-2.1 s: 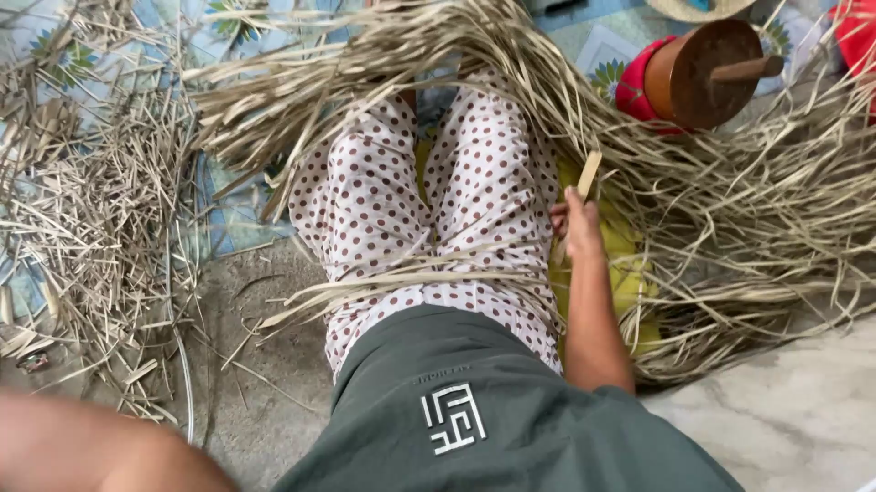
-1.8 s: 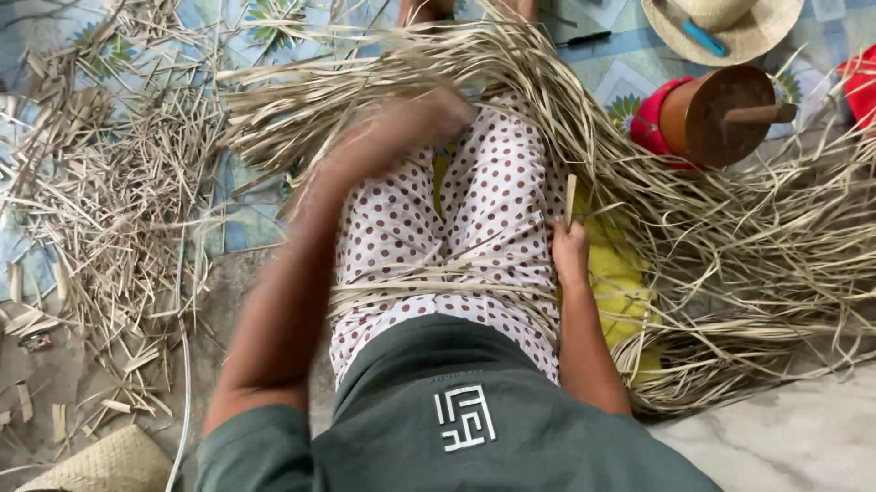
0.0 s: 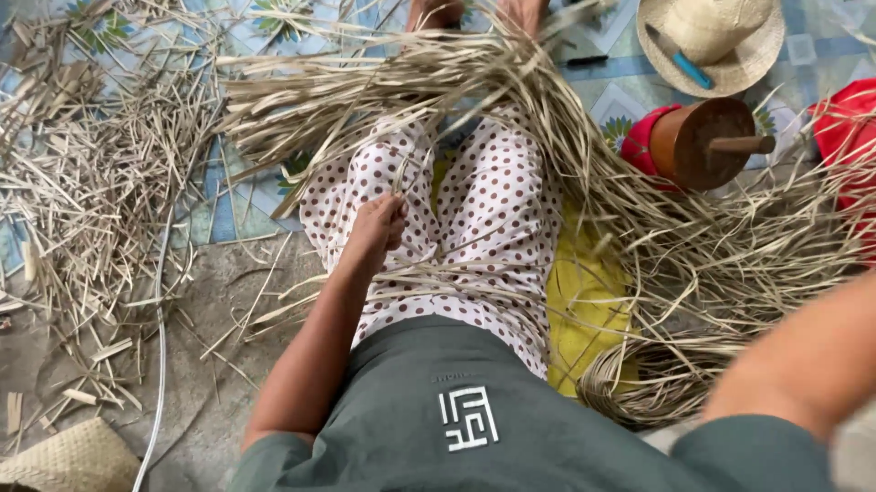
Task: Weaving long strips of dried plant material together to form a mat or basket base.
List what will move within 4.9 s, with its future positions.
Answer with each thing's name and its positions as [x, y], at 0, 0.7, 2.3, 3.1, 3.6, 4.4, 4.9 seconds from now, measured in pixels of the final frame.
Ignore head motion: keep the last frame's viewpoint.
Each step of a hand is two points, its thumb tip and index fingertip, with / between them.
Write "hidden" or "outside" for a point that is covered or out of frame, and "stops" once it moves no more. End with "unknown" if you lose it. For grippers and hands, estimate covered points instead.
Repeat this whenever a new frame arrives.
flat bamboo scraper stick: hidden [400, 189] [581, 199] [413, 179] [408, 163] [398, 178] [420, 199]
long dried leaf strip: [458, 120] [417, 161] [599, 182] [416, 152] [424, 152] [419, 198] [419, 226]
left hand: [403, 199]/[405, 215] [391, 218]/[401, 224] outside [374, 192]/[364, 170] [381, 173]/[386, 169] [371, 159]/[377, 176] [324, 139]/[335, 152]
right hand: [867, 110]/[864, 95] [402, 195]/[416, 217] [604, 181]/[581, 195] [420, 154]/[411, 175] [414, 161]/[406, 182] [396, 197]/[394, 198] [409, 216]/[408, 219]

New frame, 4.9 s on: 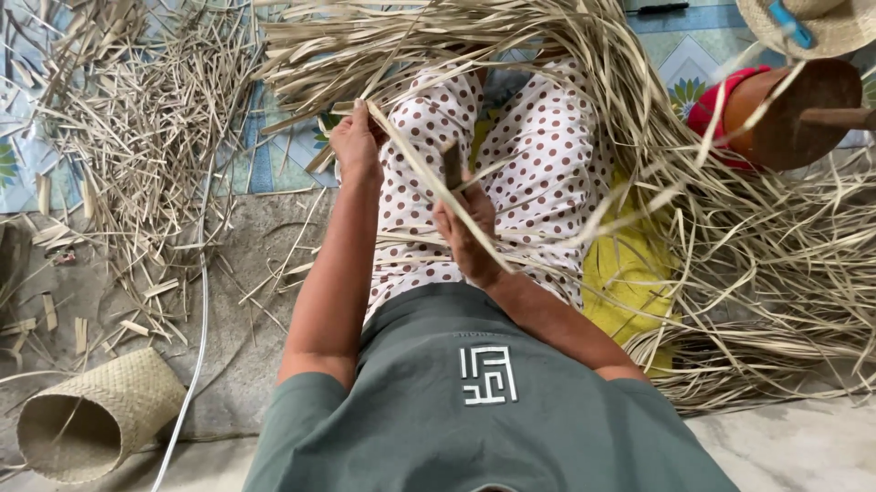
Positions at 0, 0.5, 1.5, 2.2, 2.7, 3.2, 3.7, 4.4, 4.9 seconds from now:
flat bamboo scraper stick: [453, 175] [433, 120] [437, 142] [479, 153] [456, 174] [459, 166] [431, 113] [391, 176] [405, 217]
long dried leaf strip: [452, 202] [475, 138] [472, 201] [450, 166] [505, 210] [489, 179] [461, 139] [429, 165] [433, 212]
left hand: [360, 101]/[371, 116] [409, 123]/[414, 133] [406, 115]/[416, 129] [349, 74]/[366, 81] [299, 62]/[293, 58] [338, 88]/[332, 85] [381, 112]/[388, 118] [345, 104]/[367, 126] [286, 109]/[303, 122]
right hand: [440, 194]/[439, 196] [406, 154]/[426, 143] [429, 155]/[434, 169] [493, 168]/[462, 188] [447, 200]/[455, 188] [459, 162]/[452, 168] [422, 121]/[411, 153] [391, 182]/[405, 209] [409, 228]/[415, 256]

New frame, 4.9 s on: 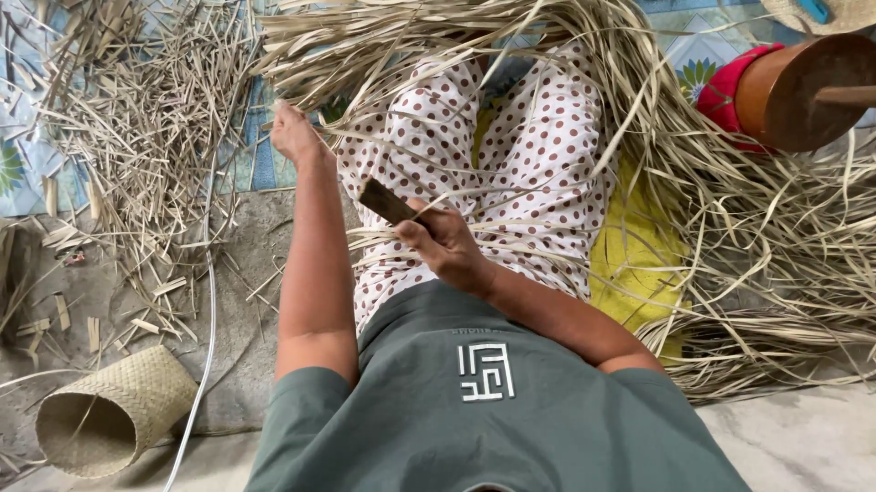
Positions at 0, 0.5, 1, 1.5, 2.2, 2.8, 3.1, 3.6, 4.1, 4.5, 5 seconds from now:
flat bamboo scraper stick: [397, 212] [543, 159] [476, 236] [481, 143] [488, 155] [486, 162] [458, 188] [612, 65] [572, 155] [553, 199] [516, 210]
long dried leaf strip: [431, 205] [452, 168] [417, 147] [430, 134] [435, 146] [422, 156] [416, 142] [455, 76] [480, 131] [461, 67] [464, 85]
left hand: [282, 105]/[300, 118] [270, 90]/[284, 95] [246, 78]/[233, 57] [312, 113]/[312, 95] [381, 141]/[379, 137] [354, 155]/[346, 152] [349, 157]/[344, 143] [291, 154]/[302, 131] [358, 130]/[361, 111] [272, 46]/[274, 11] [327, 111]/[327, 91]
right hand: [401, 223]/[408, 251] [555, 138]/[534, 157] [485, 263]/[475, 247] [478, 122]/[434, 102] [475, 133]/[453, 152] [469, 155]/[450, 173] [433, 192]/[406, 188] [612, 19]/outside outside [567, 217]/[573, 225] [526, 221]/[519, 211]

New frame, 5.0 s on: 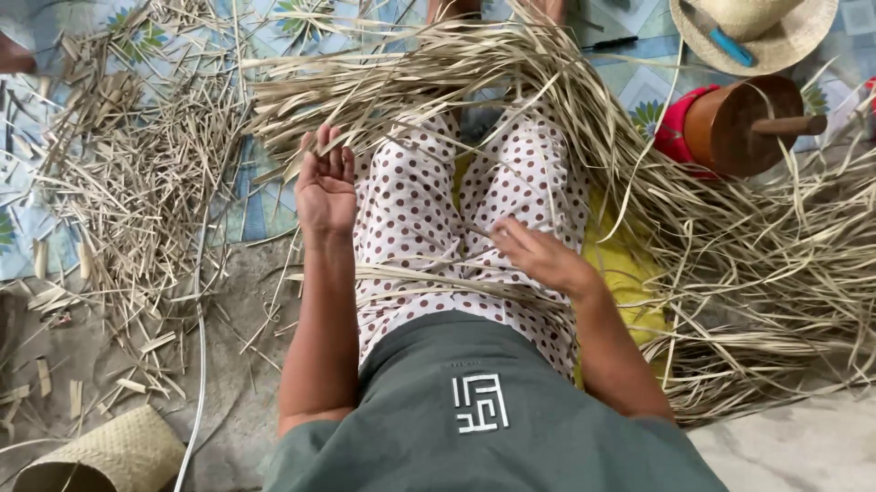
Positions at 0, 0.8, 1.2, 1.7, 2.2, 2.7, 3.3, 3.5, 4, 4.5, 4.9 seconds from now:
flat bamboo scraper stick: [487, 234] [366, 158] [364, 193] [381, 215] [412, 219] [418, 172] [400, 183] [386, 199] [422, 185] [432, 172] [415, 195]
long dried leaf strip: [431, 123] [419, 155] [423, 173] [425, 185] [429, 171] [444, 147] [436, 176] [426, 172] [455, 177] [466, 183] [444, 193]
left hand: [304, 154]/[303, 135] [332, 180]/[333, 161] [337, 174]/[346, 167] [277, 158]/[285, 159] [250, 143]/[275, 148] [283, 189]/[325, 174] [377, 177]/[384, 180] [367, 172]/[371, 179] [277, 163]/[314, 147] [372, 188]/[396, 180] [366, 183]/[378, 190]
right hand: [498, 243]/[491, 234] [368, 173]/[373, 199] [366, 207]/[383, 222] [386, 228]/[385, 248] [413, 226]/[418, 251] [416, 161]/[411, 191] [399, 195]/[405, 217] [389, 215]/[395, 238] [422, 194]/[419, 227] [428, 189]/[426, 212] [412, 207]/[414, 236]

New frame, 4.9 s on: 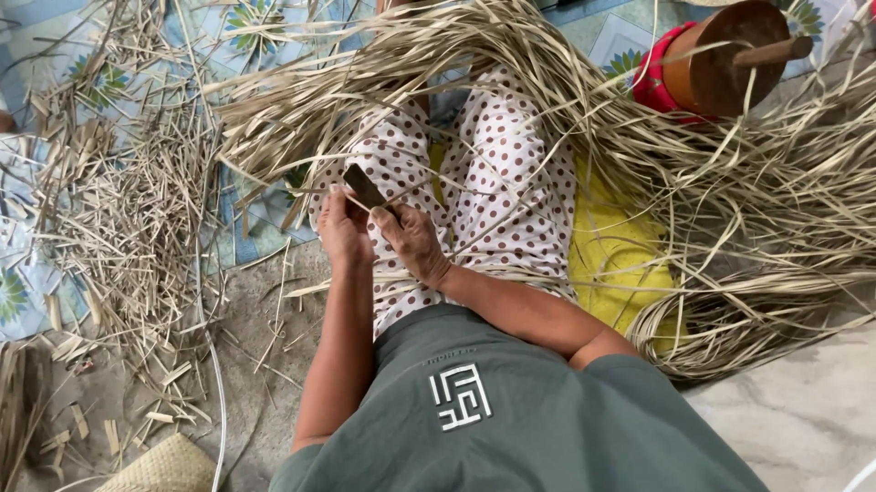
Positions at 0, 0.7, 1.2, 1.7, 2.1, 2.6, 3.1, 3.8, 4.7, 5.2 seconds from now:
flat bamboo scraper stick: [374, 197] [398, 172] [380, 175] [376, 201] [394, 192] [378, 190] [347, 235] [384, 174] [354, 206] [388, 176]
long dried leaf strip: [408, 189] [424, 172] [411, 172] [403, 196] [411, 179] [413, 189] [372, 222] [409, 176] [346, 230] [408, 181]
left hand: [331, 191]/[345, 196] [288, 208]/[343, 183] [339, 197]/[362, 196] [273, 193]/[290, 197] [245, 191]/[265, 185] [328, 196]/[344, 196] [261, 211]/[279, 214] [371, 195]/[381, 190] [231, 233]/[248, 229] [385, 197]/[388, 192]
right hand: [372, 210]/[381, 238] [394, 161]/[396, 194] [378, 186]/[387, 210] [377, 205]/[384, 239] [392, 188]/[400, 232] [376, 203]/[384, 228] [351, 248]/[357, 266] [379, 182]/[379, 205] [361, 216]/[367, 240] [388, 191]/[392, 214]

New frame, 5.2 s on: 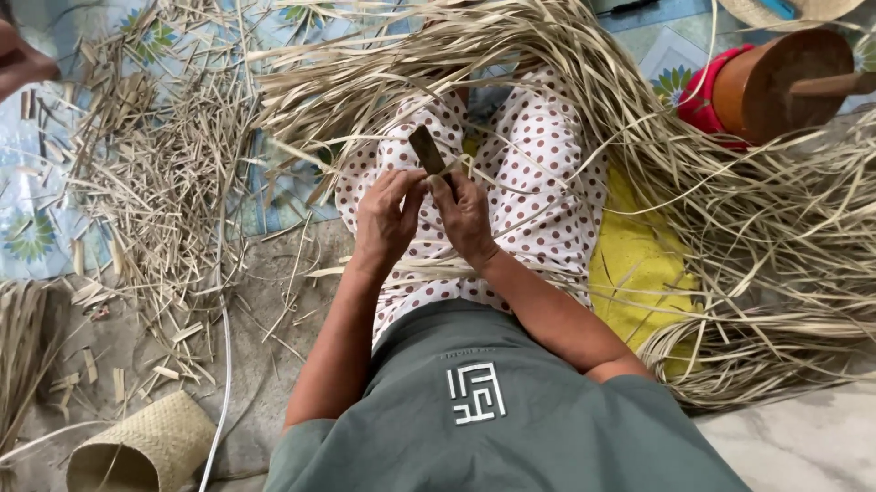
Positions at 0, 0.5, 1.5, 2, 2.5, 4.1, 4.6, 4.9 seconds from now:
flat bamboo scraper stick: [433, 160] [431, 177] [474, 157] [391, 207] [404, 171] hidden [624, 207] [642, 207]
long dried leaf strip: [452, 168] [414, 188] [411, 169] [375, 195] [394, 190] [402, 134] [525, 193] [522, 172]
left hand: [426, 181]/[430, 176] [356, 207]/[366, 212] [327, 185]/[334, 194] [360, 199]/[371, 193] [376, 213]/[388, 216] [295, 170]/[304, 177] [341, 223]/[288, 187] [303, 261]/[272, 248]
right hand: [431, 175]/[431, 199] [435, 180]/[437, 204] [479, 156]/[475, 187] [405, 211]/[379, 192] [420, 188]/[399, 161] unknown

